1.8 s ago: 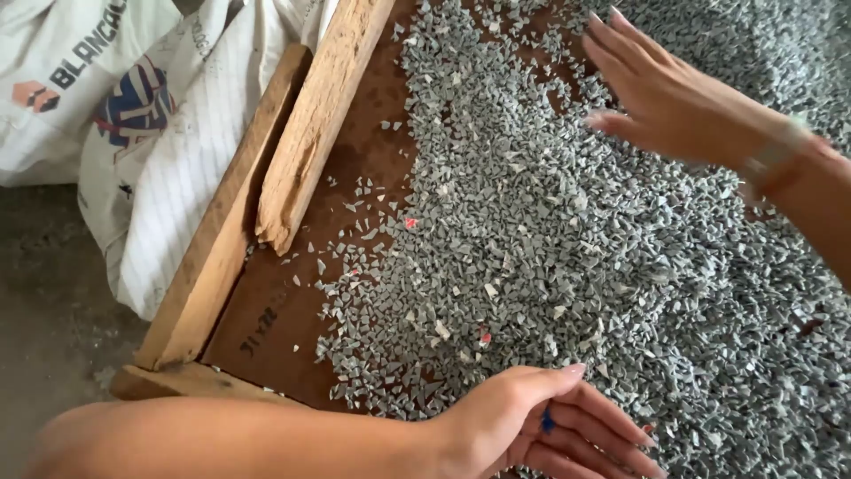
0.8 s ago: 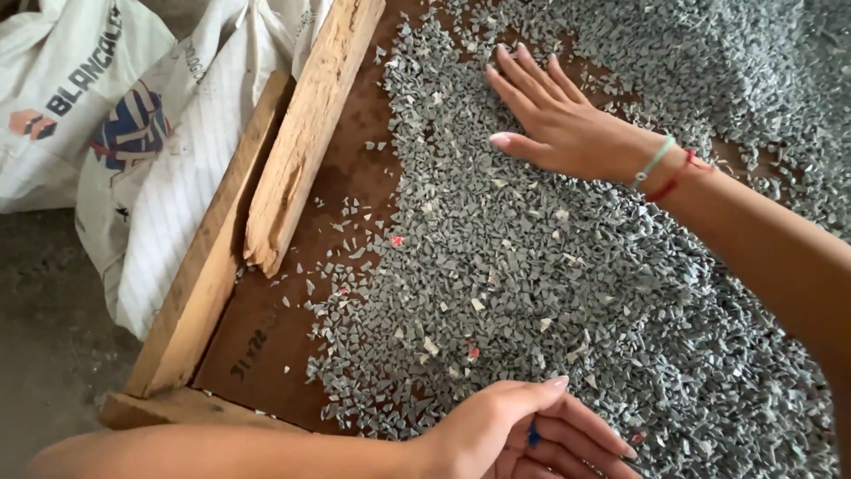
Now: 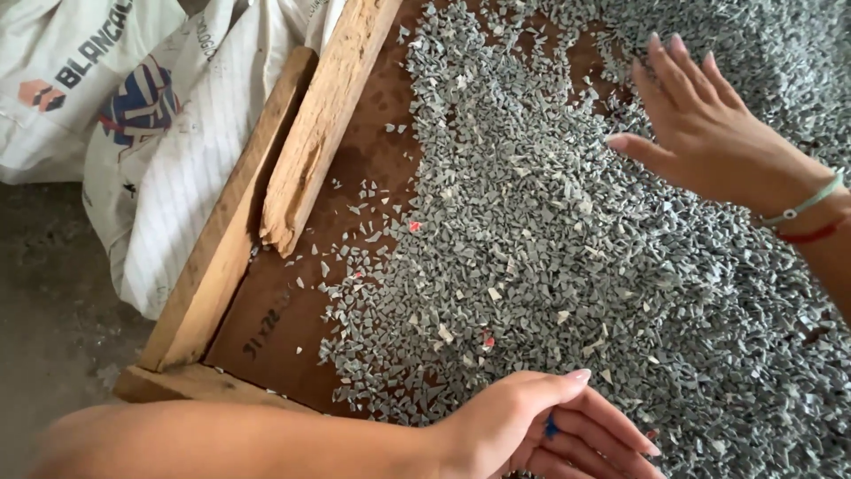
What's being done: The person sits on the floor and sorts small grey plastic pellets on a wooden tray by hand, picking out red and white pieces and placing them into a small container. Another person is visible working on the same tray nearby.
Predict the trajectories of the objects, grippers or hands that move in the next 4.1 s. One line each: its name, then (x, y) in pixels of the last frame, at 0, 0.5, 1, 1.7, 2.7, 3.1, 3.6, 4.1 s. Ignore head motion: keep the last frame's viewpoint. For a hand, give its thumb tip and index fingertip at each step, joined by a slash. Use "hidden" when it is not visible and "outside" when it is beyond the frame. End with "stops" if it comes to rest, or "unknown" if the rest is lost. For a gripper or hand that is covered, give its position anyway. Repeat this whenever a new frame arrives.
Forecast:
right hand: (617, 148)/(633, 62) (559, 121)/(563, 44) (547, 65)/outside (568, 153)/(572, 75) (552, 145)/(563, 66) (645, 27)/(650, 18) (625, 28)/(635, 26) (625, 27)/(635, 26)

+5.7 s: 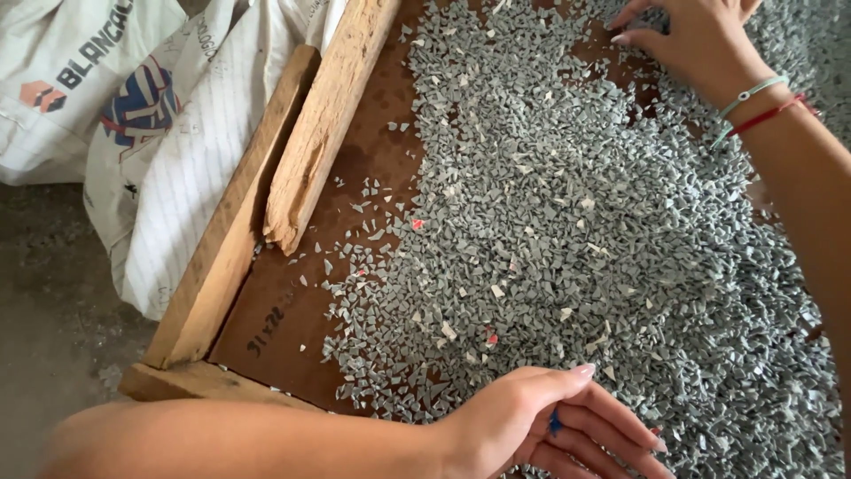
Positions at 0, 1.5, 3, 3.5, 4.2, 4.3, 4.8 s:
small blue plastic pieces: (555, 424) (556, 420) (534, 359) (536, 370) (538, 385) stops
left hand: (595, 363)/(651, 442) (594, 358)/(652, 437) (553, 299)/(611, 337) (560, 331)/(589, 363) (569, 327)/(623, 388) stops

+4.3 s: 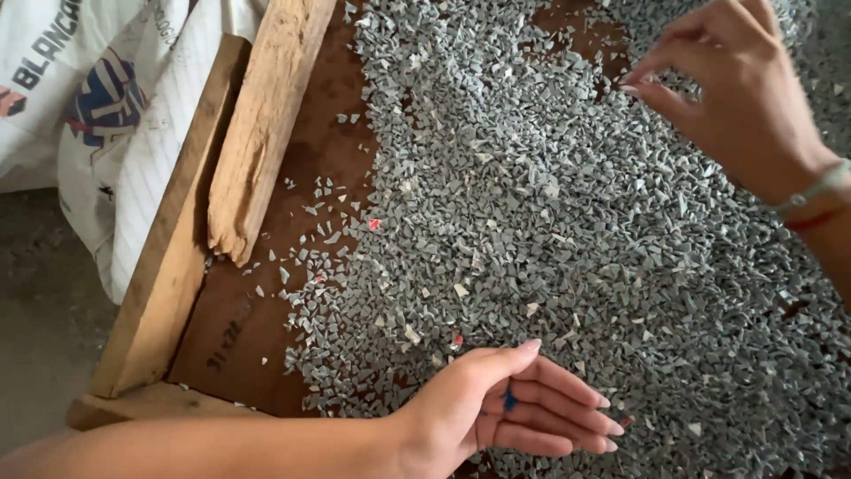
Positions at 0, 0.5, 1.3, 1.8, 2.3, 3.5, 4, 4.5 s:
small blue plastic pieces: (509, 400) (508, 402) (508, 401) (504, 395) (516, 427) stops
left hand: (540, 337)/(596, 401) (537, 339)/(596, 406) (541, 337)/(597, 407) (532, 336)/(592, 393) (560, 387)/(575, 426) (548, 378)/(595, 437) stops
right hand: (634, 92)/(644, 70) (614, 78)/(626, 62) (606, 77)/(622, 59) (585, 284)/(593, 226) (564, 317)/(560, 281) (561, 201)/(533, 91) (657, 74)/(655, 58) (640, 49)/(650, 34)

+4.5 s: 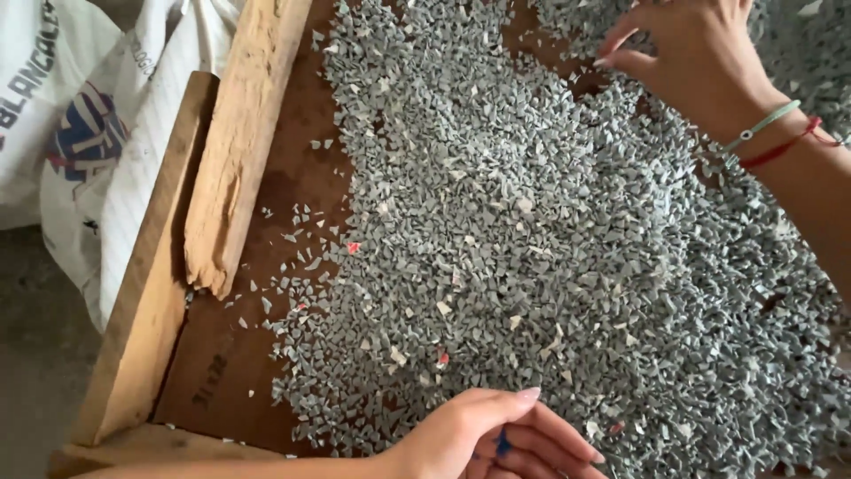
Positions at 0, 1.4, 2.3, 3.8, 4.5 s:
small blue plastic pieces: (503, 444) (468, 429) (498, 427) stops
left hand: (537, 388)/(589, 452) (522, 381)/(546, 381) (528, 366)/(585, 425) (534, 363)/(590, 427) (531, 370)/(593, 431)
right hand: (603, 59)/(611, 44) (527, 471)/(486, 450) (622, 52)/(631, 43) (631, 51)/(635, 45) (627, 201)/(625, 192)

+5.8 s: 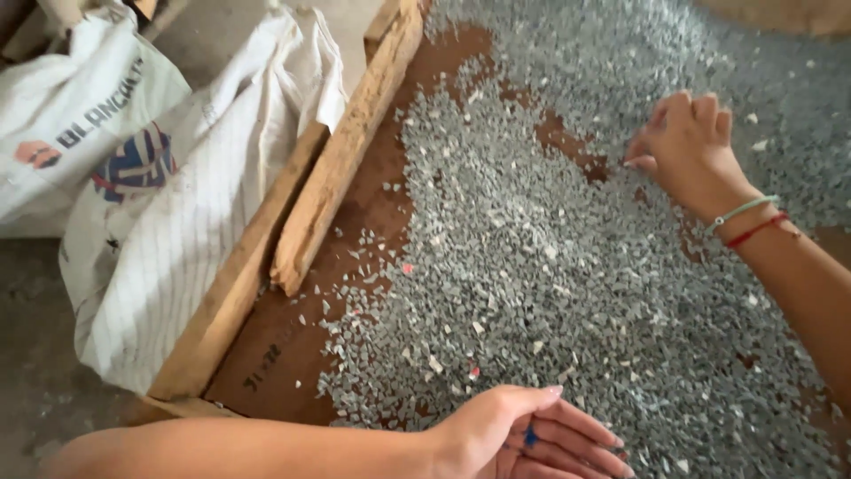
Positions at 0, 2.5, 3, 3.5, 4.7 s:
small blue plastic pieces: (531, 438) (504, 427) (502, 425) (507, 427) hidden
pile of grey plastic pellets: (576, 277) (566, 270) (566, 269) (571, 267) (597, 183)
left hand: (564, 387)/(611, 445) (545, 388)/(574, 446) (540, 386)/(569, 433) (547, 383)/(575, 434) (570, 451)/(516, 455)
right hand: (634, 169)/(637, 164) (614, 200)/(630, 130) (598, 192)/(589, 132) (608, 249)/(587, 177) (475, 188)/(342, 241)

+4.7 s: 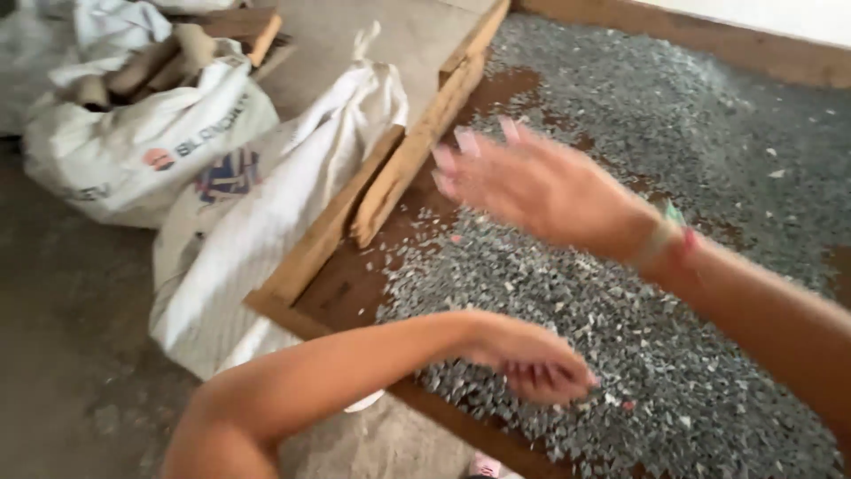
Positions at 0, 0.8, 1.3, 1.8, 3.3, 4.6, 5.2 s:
pile of grey plastic pellets: (618, 259) (618, 259) (618, 259) (618, 259) (618, 259) (598, 269) (601, 279)
left hand: (593, 382)/(548, 377) (628, 257)/(582, 261) outside outside outside (499, 307)/(522, 286) (495, 334)/(518, 316)
right hand: (535, 162)/(445, 180) (759, 371)/(681, 368) outside outside (662, 419)/(642, 407) (556, 197)/(550, 157) (575, 174)/(581, 137)

